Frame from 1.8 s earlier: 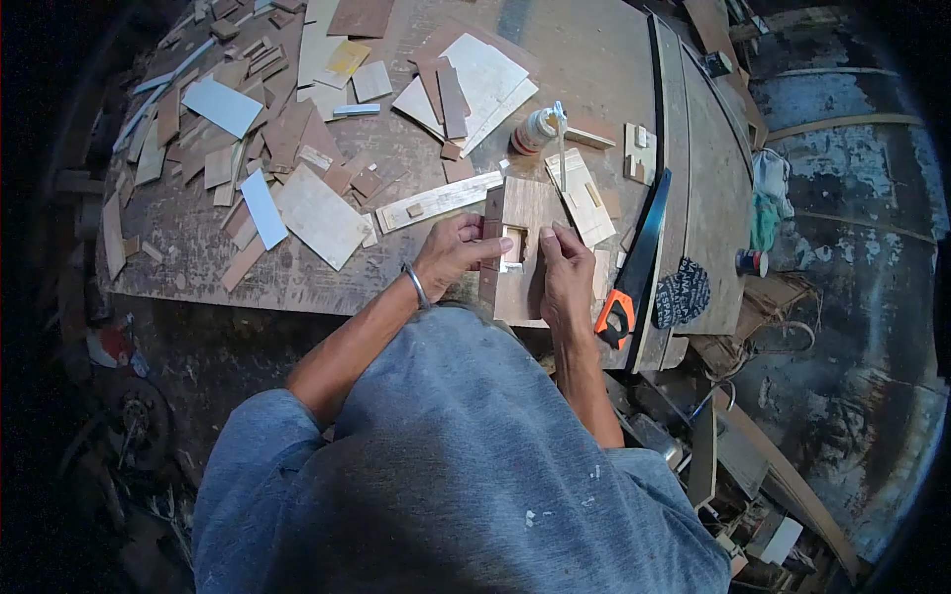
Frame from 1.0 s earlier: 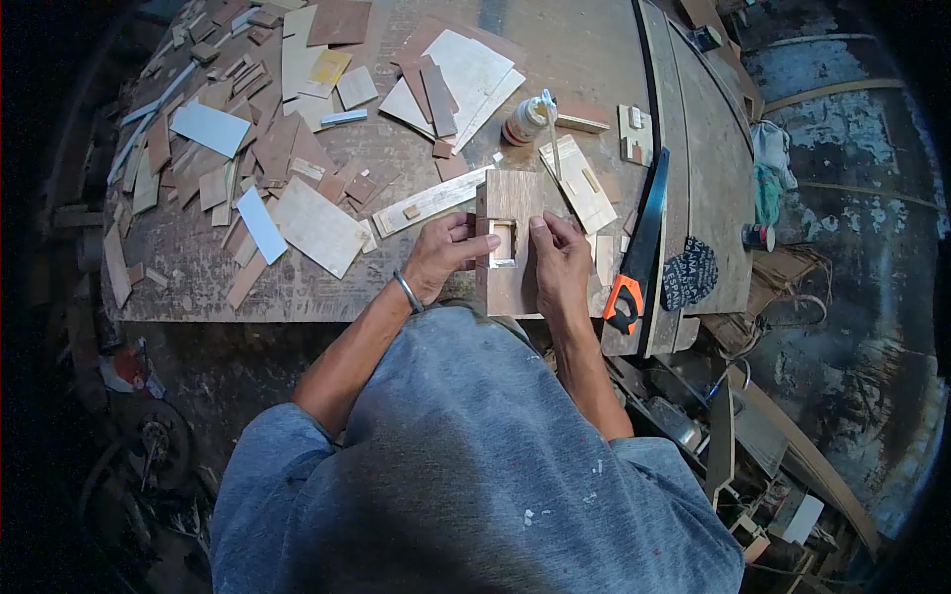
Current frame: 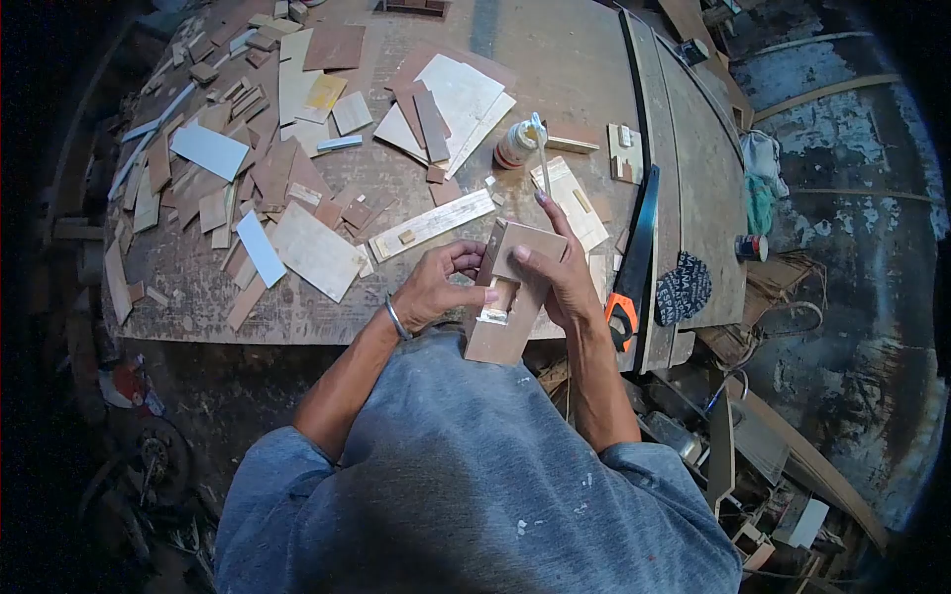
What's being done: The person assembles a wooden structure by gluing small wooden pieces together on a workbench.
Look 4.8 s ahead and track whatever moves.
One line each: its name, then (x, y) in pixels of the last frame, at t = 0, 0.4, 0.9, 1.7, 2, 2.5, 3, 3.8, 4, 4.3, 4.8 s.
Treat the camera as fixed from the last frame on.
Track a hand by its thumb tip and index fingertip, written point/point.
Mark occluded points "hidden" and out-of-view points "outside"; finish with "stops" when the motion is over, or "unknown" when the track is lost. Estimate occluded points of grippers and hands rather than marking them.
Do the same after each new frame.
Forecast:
miniature wooden cabinet with square recess: (514, 291) (518, 289) (522, 214) (556, 139) (559, 155) (599, 173) (597, 173) (596, 177) (594, 177) (588, 186) (578, 195)
left hand: (493, 297)/(493, 254) (499, 294)/(496, 252) (510, 211)/(505, 211) (556, 133)/(538, 138) (561, 146)/(548, 151) (598, 170)/(585, 169) (598, 170)/(579, 164) (593, 174)/(577, 172) (592, 174)/(577, 170) (588, 181)/(575, 180) (565, 181)/(558, 177)
right hand: (516, 252)/(538, 197) (524, 246)/(547, 192) (597, 205)/(602, 175) (612, 176)/(635, 150) (593, 203)/(637, 155) (627, 153)/(630, 129) (624, 149)/(635, 127) (617, 153)/(631, 126) (615, 154)/(631, 125) (611, 178)/(616, 158) (602, 190)/(611, 164)

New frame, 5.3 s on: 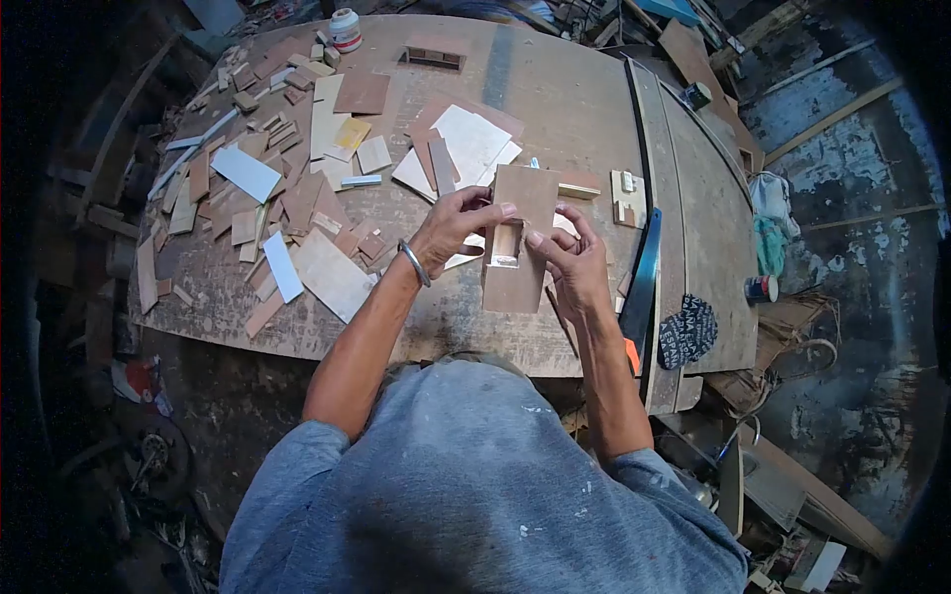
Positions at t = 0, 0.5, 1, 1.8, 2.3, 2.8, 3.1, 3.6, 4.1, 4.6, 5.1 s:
miniature wooden cabinet with square recess: (519, 238) (526, 229) (552, 226) (512, 274) (490, 316) (492, 307) (519, 279) (514, 277) (493, 277) (484, 263) (478, 255)
left hand: (510, 210)/(506, 203) (525, 197)/(514, 178) (475, 281)/(471, 218) (430, 291)/(449, 274) (443, 309)/(451, 312) (457, 284)/(473, 285) (501, 292)/(498, 246) (509, 299)/(487, 250) (475, 281)/(472, 254) (467, 268)/(462, 249) (482, 282)/(442, 226)
right hand: (532, 239)/(550, 206) (541, 242)/(558, 188) (572, 236)/(576, 210) (524, 283)/(528, 269) (495, 326)/(508, 315) (507, 319)/(516, 291) (537, 290)/(553, 256) (537, 290)/(556, 249) (513, 275)/(533, 241) (516, 286)/(561, 211) (506, 271)/(557, 139)

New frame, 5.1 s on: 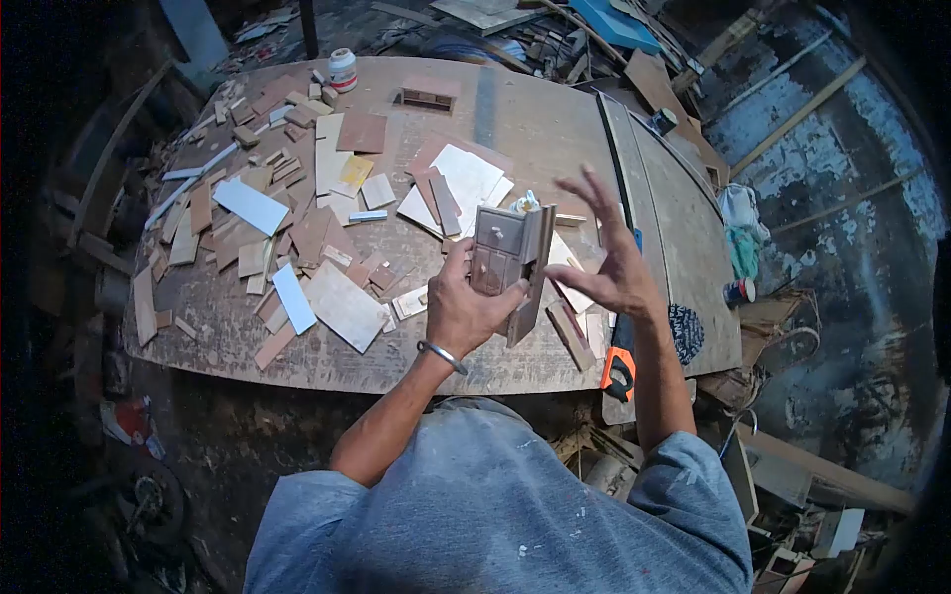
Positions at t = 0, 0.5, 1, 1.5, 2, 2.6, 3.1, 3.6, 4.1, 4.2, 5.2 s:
miniature wooden cabinet with square recess: (514, 264) (534, 188) (540, 227) (556, 244) (569, 267) (552, 258) (529, 262) (525, 278) (512, 279) (509, 278) (485, 320)
left hand: (520, 286)/(480, 243) (530, 226)/(507, 177) (517, 255)/(519, 204) (554, 266)/(532, 208) (576, 268)/(544, 258) (548, 256)/(530, 251) (520, 266)/(511, 256) (512, 282)/(507, 268) (500, 289)/(490, 269) (499, 287)/(489, 267) (482, 325)/(470, 316)
right hand: (548, 270)/(585, 165) (587, 220)/(606, 188) (556, 262)/(595, 209) (620, 250)/(607, 225) (593, 236)/(587, 225) (579, 252)/(576, 237) (550, 267)/(551, 243) (537, 251)/(541, 231) (542, 280)/(541, 256) (552, 285)/(550, 258) (511, 331)/(512, 331)

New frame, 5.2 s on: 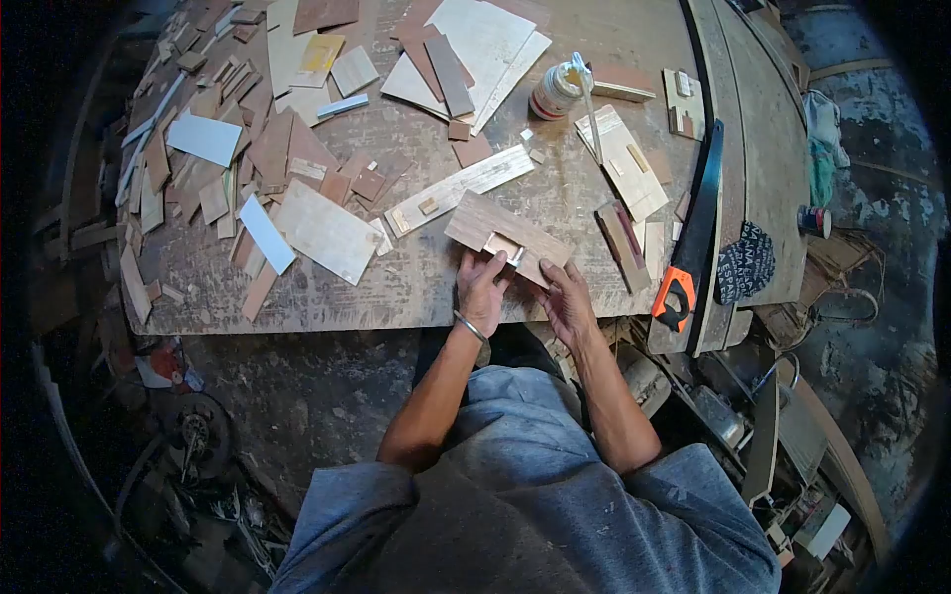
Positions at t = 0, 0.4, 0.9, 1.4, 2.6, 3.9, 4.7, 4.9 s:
miniature wooden cabinet with square recess: (508, 242) (513, 238) (529, 231) (569, 267) (549, 239) stops
left hand: (503, 255)/(488, 235) (509, 249)/(493, 234) (527, 239)/(503, 228) (560, 304)/(575, 218) (529, 249)/(547, 247) (541, 240)/(522, 238) (512, 281)/(496, 220) (521, 274)/(510, 200)
right hand: (544, 263)/(548, 253) (548, 256)/(559, 246) (553, 227)/(555, 200) (613, 254)/(583, 230) (566, 244)/(571, 235) (570, 230)/(577, 217) (565, 258)/(569, 208) (558, 255)/(564, 206)

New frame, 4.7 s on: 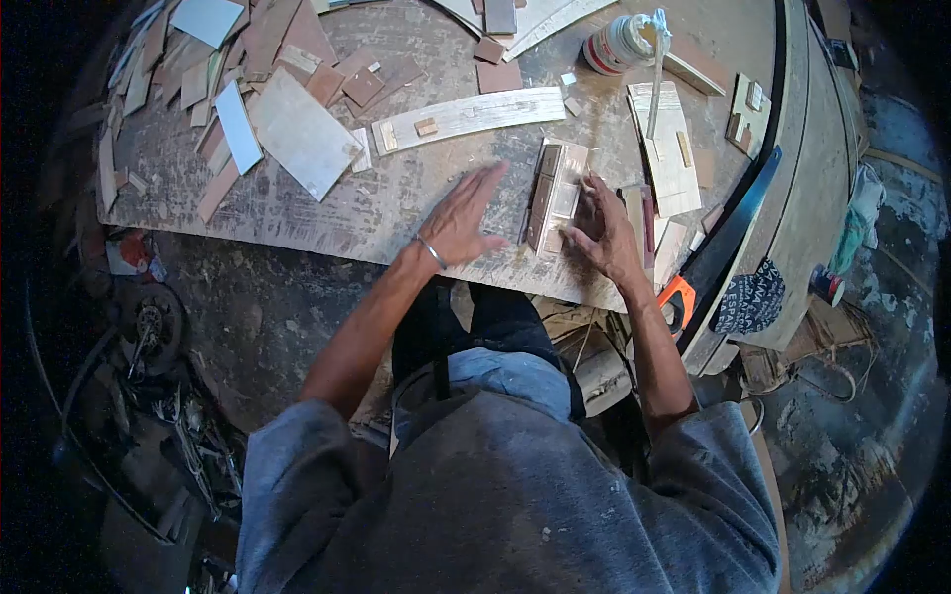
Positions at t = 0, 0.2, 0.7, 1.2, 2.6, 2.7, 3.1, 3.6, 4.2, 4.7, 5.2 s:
left hand: (502, 239)/(503, 164) (514, 235)/(527, 145) (531, 169)/(546, 143) (532, 174)/(549, 146) (531, 171)/(554, 152) (533, 172)/(555, 152) (535, 173)/(555, 153) (536, 174)/(556, 152) (536, 174)/(557, 153) (533, 171)/(556, 151) (533, 173)/(545, 154)
right hand: (571, 232)/(594, 177) (564, 226)/(588, 172) (570, 218)/(598, 170) (573, 225)/(600, 176) (578, 221)/(616, 205) (578, 221)/(614, 208) (576, 218)/(608, 207) stops

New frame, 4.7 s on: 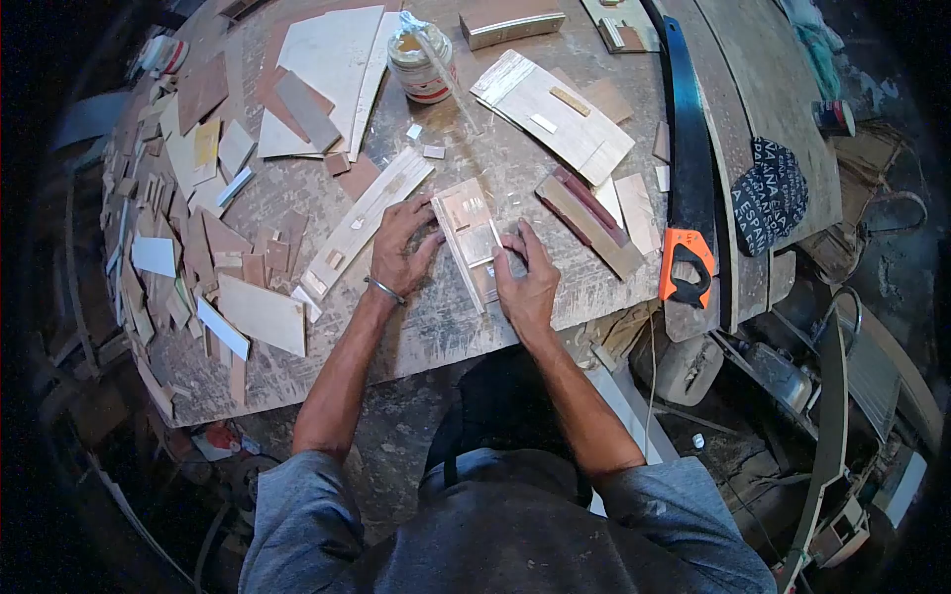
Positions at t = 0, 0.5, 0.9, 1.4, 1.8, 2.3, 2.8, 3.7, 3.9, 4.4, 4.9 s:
left hand: (433, 238)/(436, 207) (434, 240)/(429, 217) (431, 240)/(426, 220) (447, 254)/(427, 248) (471, 262)/(452, 255) (470, 262)/(442, 251) (468, 264)/(441, 252) (450, 305)/(414, 248) (453, 320)/(416, 244) (438, 345)/(427, 339) (374, 325)/(369, 322)
right hand: (501, 253)/(523, 221) (498, 253)/(525, 222) (496, 253)/(521, 221) (491, 248)/(510, 216) (491, 246)/(507, 221) (488, 249)/(505, 222) (487, 249)/(505, 223) (517, 252)/(515, 206) (501, 267)/(486, 207) (543, 315)/(546, 289) (591, 315)/(608, 319)

